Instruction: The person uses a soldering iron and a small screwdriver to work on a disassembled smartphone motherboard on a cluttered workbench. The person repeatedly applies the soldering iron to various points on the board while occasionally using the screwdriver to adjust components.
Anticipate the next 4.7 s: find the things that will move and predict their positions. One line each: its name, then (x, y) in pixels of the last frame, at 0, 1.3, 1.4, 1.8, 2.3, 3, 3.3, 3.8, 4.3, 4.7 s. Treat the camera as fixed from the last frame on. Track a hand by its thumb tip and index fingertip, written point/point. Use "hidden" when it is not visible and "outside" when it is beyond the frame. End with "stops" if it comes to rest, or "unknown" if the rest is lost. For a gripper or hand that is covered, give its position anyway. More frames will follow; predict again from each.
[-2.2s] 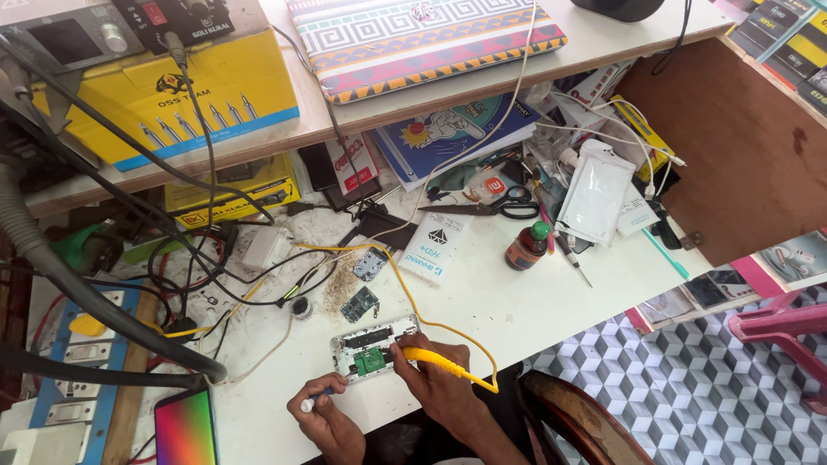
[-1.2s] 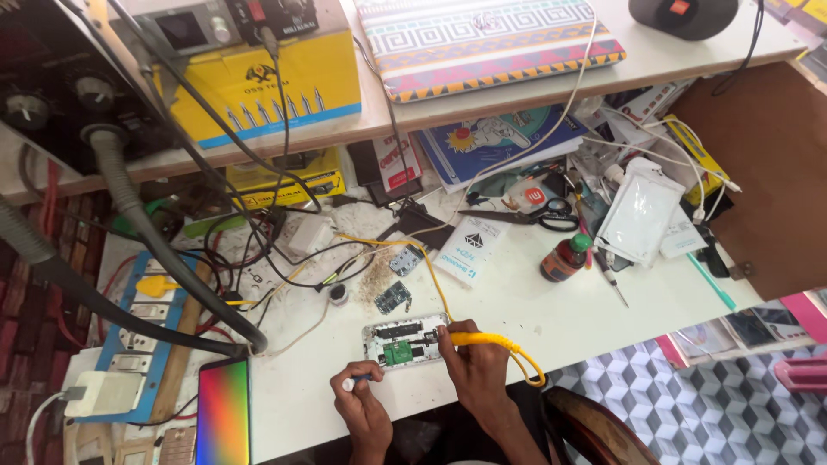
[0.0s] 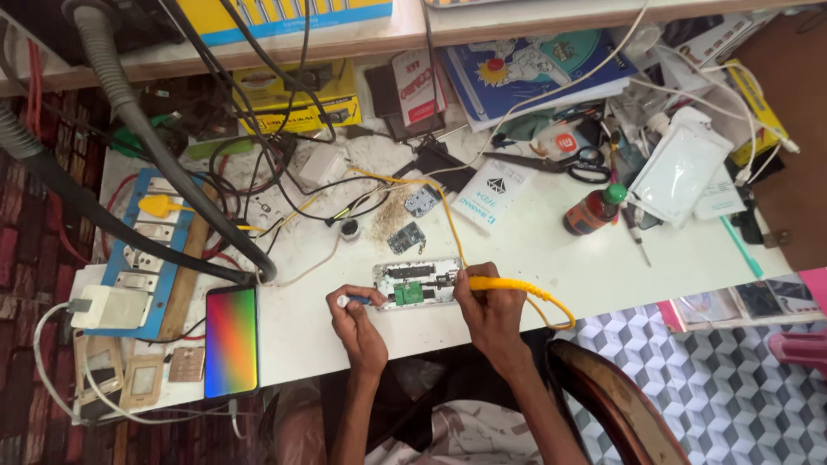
yellow soldering iron: (491, 283) (519, 296) (525, 293) (522, 296) (512, 276) (517, 293) (508, 291) (505, 288) (506, 288) (512, 286)
right hand: (457, 274)/(465, 281) (518, 285)/(512, 286) (525, 286)/(518, 286) (519, 286)/(519, 278) (507, 267)/(495, 272) (521, 282)/(511, 285) (505, 281)/(497, 286) stops

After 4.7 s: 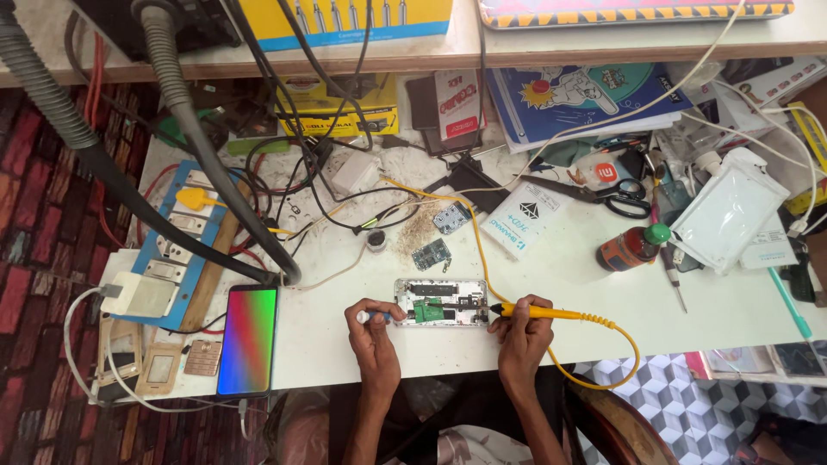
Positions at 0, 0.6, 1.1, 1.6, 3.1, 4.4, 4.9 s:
yellow soldering iron: (532, 311) (505, 317) (519, 304) (533, 301) (536, 313) stops
right hand: (523, 302)/(516, 305) (475, 300)/(483, 307) (489, 293)/(496, 297) (523, 288)/(517, 294) (532, 296)/(517, 305) (532, 298)/(517, 306) (527, 301)/(513, 307)

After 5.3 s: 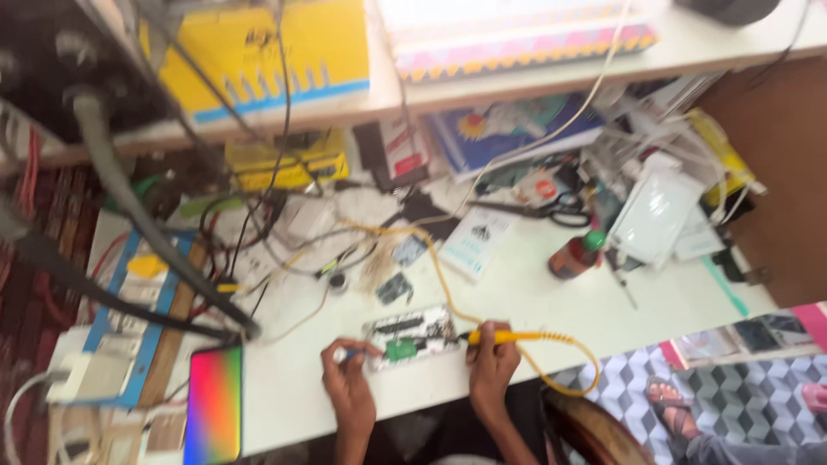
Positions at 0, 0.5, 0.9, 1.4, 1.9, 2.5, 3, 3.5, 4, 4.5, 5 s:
yellow soldering iron: (496, 336) (496, 335) (497, 335) (499, 329) (495, 318) (499, 316) (507, 315) (505, 317) (502, 322) stops
small blue screwdriver: (351, 354) (347, 356) (346, 356) (348, 350) (347, 339) (353, 331) (352, 333) (356, 343) (361, 337) (364, 343) (352, 345)
left hand: (358, 352)/(356, 342) (353, 352)/(350, 343) (353, 351)/(348, 341) (354, 343)/(351, 334) (352, 332)/(351, 324) (341, 363)/(365, 338) (347, 361)/(362, 337) (355, 344)/(358, 334) (357, 339)/(362, 329) (361, 341)/(361, 331) (355, 344)/(353, 333)
right hand: (489, 324)/(479, 331) (491, 322)/(478, 331) (495, 322)/(480, 328) (495, 316)/(481, 324) (490, 303)/(478, 313) (493, 298)/(480, 308) (502, 297)/(489, 306) (503, 299)/(489, 308) (499, 308)/(487, 317) (495, 308)/(483, 319) (493, 313)/(481, 326)

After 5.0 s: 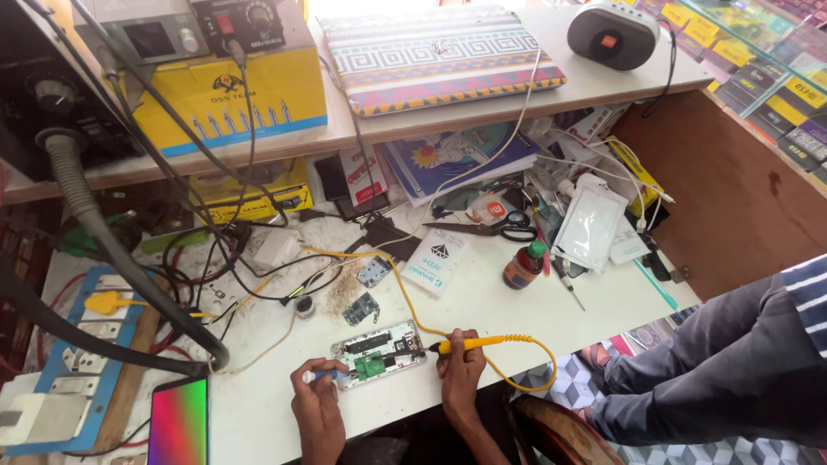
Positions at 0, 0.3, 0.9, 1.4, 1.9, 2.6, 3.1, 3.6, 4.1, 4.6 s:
yellow soldering iron: (465, 344) (462, 342) (472, 339) (483, 337) (476, 339) (473, 342) (472, 344) (474, 345) (474, 348) (474, 355)
left hand: (326, 373)/(323, 362) (325, 372)/(323, 360) (329, 368)/(329, 358) (320, 366)/(327, 355) (314, 371)/(321, 358) (307, 377)/(315, 364) (312, 377)/(320, 364) stops
right hand: (459, 330)/(450, 344) (456, 326)/(446, 340) (466, 323)/(454, 336) (481, 323)/(468, 332) (472, 329)/(459, 336) (471, 332)/(455, 338) (469, 334)/(455, 342) (471, 333)/(457, 343) (471, 337)/(457, 347) (468, 341)/(455, 352)

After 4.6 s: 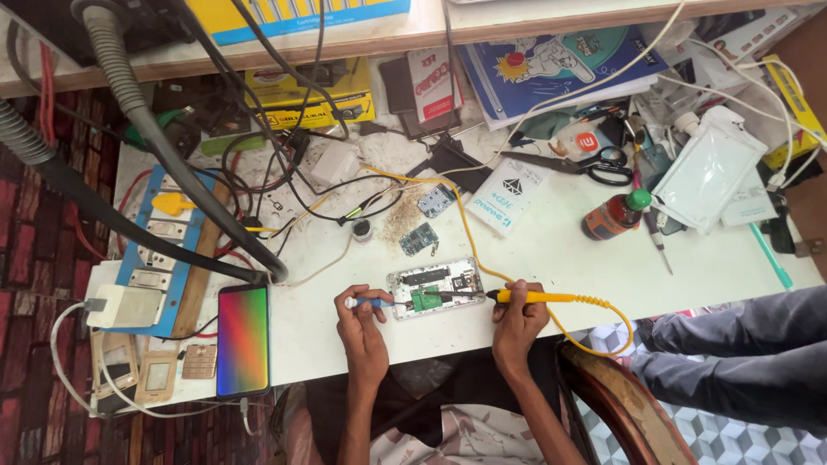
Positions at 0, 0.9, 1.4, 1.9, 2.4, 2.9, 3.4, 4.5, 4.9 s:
yellow soldering iron: (526, 297) (523, 301) (519, 310) (477, 309) (486, 286) (502, 317) (497, 305) (569, 287) (550, 279)
right hand: (521, 283)/(506, 291) (520, 287)/(505, 293) (509, 294)/(499, 299) (449, 300)/(452, 295) (459, 288)/(469, 285) (470, 307)/(476, 305) (471, 299)/(483, 304) (568, 277)/(551, 275) (546, 269)/(530, 275)

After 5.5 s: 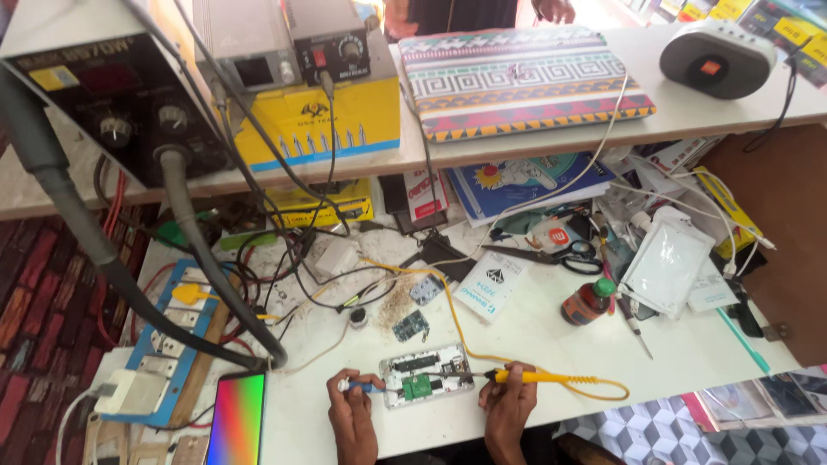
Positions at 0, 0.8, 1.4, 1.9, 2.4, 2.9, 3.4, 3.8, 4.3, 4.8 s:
small blue screwdriver: (359, 386) (361, 389) (371, 382) (376, 377) (372, 373) (369, 374) (373, 371) (354, 373) (364, 376) (370, 377)
left hand: (354, 381)/(359, 373) (354, 378)/(359, 371) (369, 381)/(373, 372) (373, 375)/(376, 367) (367, 370)/(370, 364) (366, 369)/(368, 362) (371, 367)/(373, 360) (346, 372)/(352, 363) (355, 370)/(361, 363) (365, 370)/(368, 363)

